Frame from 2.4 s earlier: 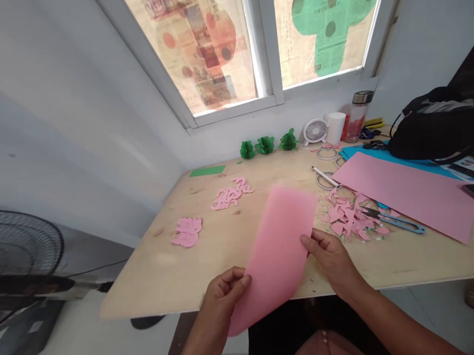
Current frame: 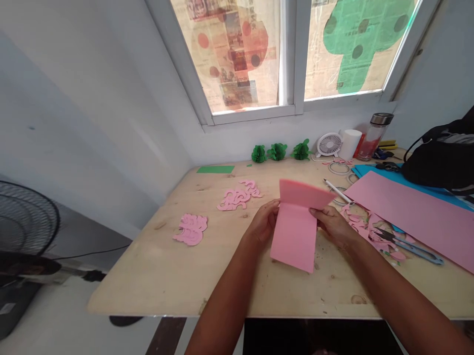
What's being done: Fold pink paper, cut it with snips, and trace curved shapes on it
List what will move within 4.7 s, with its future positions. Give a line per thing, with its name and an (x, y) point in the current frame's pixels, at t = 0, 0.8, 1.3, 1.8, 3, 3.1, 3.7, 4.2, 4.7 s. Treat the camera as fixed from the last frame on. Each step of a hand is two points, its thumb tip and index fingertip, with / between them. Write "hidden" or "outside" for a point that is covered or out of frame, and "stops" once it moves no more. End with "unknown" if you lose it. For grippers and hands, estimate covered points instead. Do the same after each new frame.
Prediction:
pink paper strip: (298, 223) (297, 222) (304, 222) (301, 215) (301, 209) (300, 209) (308, 205) stops
left hand: (281, 203)/(288, 202) (286, 213)/(278, 192) (297, 213)/(292, 197) (293, 206)/(290, 210) (292, 204)/(294, 213) (291, 203)/(293, 214) (298, 209)/(296, 224) (298, 209)/(295, 222) (299, 213)/(293, 223)
right hand: (308, 210)/(299, 209) (318, 200)/(310, 192) (308, 206)/(318, 192) (306, 208)/(306, 204) (307, 208)/(305, 204) (306, 208)/(305, 205) (314, 203)/(314, 201) stops

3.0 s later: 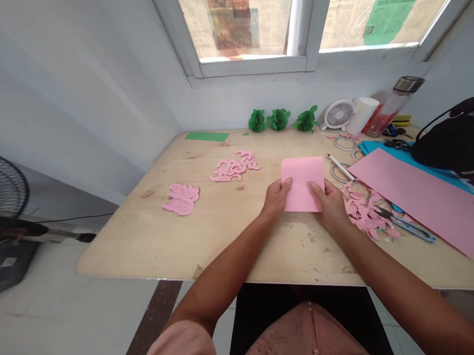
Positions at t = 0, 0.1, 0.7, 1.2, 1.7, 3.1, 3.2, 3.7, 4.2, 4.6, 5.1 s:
pink paper strip: (303, 184) (302, 185) (312, 181) (313, 180) (312, 181) (283, 231) (282, 231) (281, 232) (283, 225) (287, 219) (287, 219)
left hand: (294, 179)/(293, 189) (293, 178)/(293, 190) (300, 185)/(296, 200) (301, 184)/(295, 198) (301, 189)/(293, 199) (271, 229)/(255, 227) (270, 228)/(255, 226) (267, 228)/(254, 225) (275, 223)/(260, 223) (277, 225)/(263, 223) (257, 215)/(259, 219)
right hand: (310, 184)/(308, 180) (310, 184)/(307, 181) (319, 179)/(317, 177) (320, 179)/(318, 178) (321, 178)/(318, 177) (292, 189)/(283, 188) (280, 192)/(271, 192) (275, 193)/(279, 202) (290, 204)/(281, 198) (278, 236)/(266, 230) (276, 239)/(266, 230)

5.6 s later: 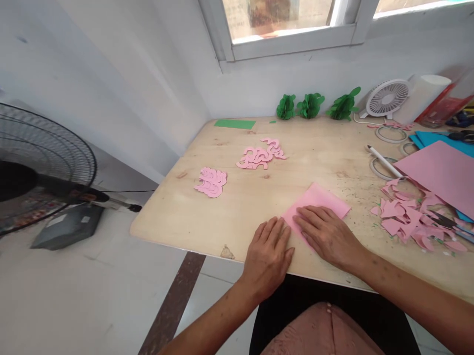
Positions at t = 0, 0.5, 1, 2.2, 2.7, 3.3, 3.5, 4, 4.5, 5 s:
pink paper strip: (315, 210) (314, 210) (315, 209) (315, 212) (313, 214) (312, 217) stops
right hand: (303, 232)/(292, 221) (303, 231)/(292, 221) (301, 230)/(292, 221) (301, 230)/(294, 217) (309, 221)/(306, 205) (315, 211)/(310, 193) (320, 207)/(318, 187) (306, 226)/(298, 206) (318, 204)/(316, 187) (317, 202)/(315, 187)

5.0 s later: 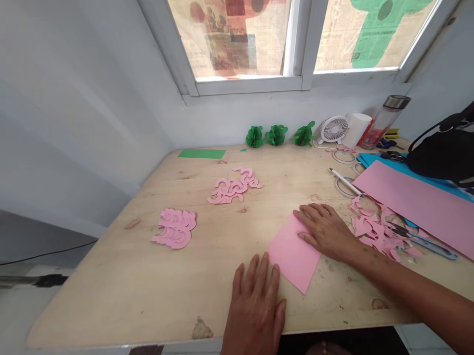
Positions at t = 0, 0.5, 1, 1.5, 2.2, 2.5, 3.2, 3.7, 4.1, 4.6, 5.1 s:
left hand: (286, 301)/(280, 270) (285, 300)/(280, 269) (282, 299)/(281, 269) (281, 299)/(281, 269) (281, 300)/(282, 271) (281, 300)/(282, 270) (302, 235)/(308, 220) (291, 223)/(286, 206) (297, 233)/(298, 213) stops
right hand: (300, 231)/(295, 214) (300, 229)/(296, 212) (287, 299)/(275, 257) (310, 256)/(308, 225) (303, 274)/(299, 239) (302, 264)/(300, 232) (306, 253)/(305, 225) (307, 252)/(305, 225) (307, 250)/(306, 224) (310, 241)/(308, 220) (336, 256)/(335, 236)

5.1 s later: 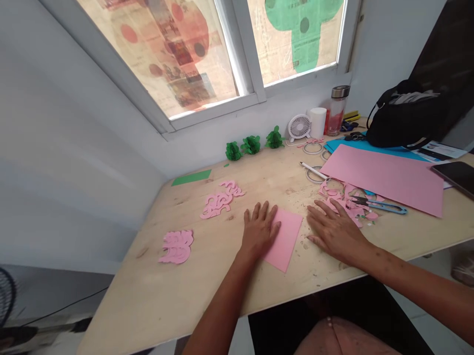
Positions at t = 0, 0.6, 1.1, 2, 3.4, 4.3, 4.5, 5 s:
pink paper strip: (281, 238) (279, 240) (268, 237) (284, 260) (276, 250) stops
left hand: (277, 224)/(276, 207) (278, 217)/(278, 209) (252, 220)/(244, 226) (264, 290)/(279, 277) (284, 284)/(277, 259) (281, 282)/(274, 255) stops
right hand: (308, 234)/(306, 218) (297, 252)/(288, 236) (302, 253)/(290, 231) (305, 271)/(290, 270) (288, 247)/(285, 235) stops

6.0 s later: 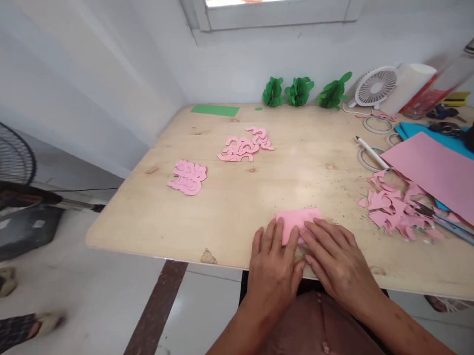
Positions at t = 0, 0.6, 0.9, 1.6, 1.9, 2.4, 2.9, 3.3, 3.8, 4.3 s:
left hand: (300, 260)/(299, 231) (301, 261)/(299, 234) (302, 262)/(299, 233) (302, 262)/(299, 233) (301, 262)/(299, 233) (301, 262)/(299, 234) (302, 268)/(306, 241) (303, 268)/(305, 241) (305, 268)/(305, 238) (306, 268)/(306, 237)
right hand: (312, 255)/(300, 235) (316, 264)/(303, 241) (316, 264)/(303, 243) (318, 266)/(302, 247) (318, 265)/(302, 245) (320, 259)/(306, 237) (318, 255)/(306, 235) (313, 227)/(301, 218) (299, 212)/(297, 216) (298, 211)/(296, 215)

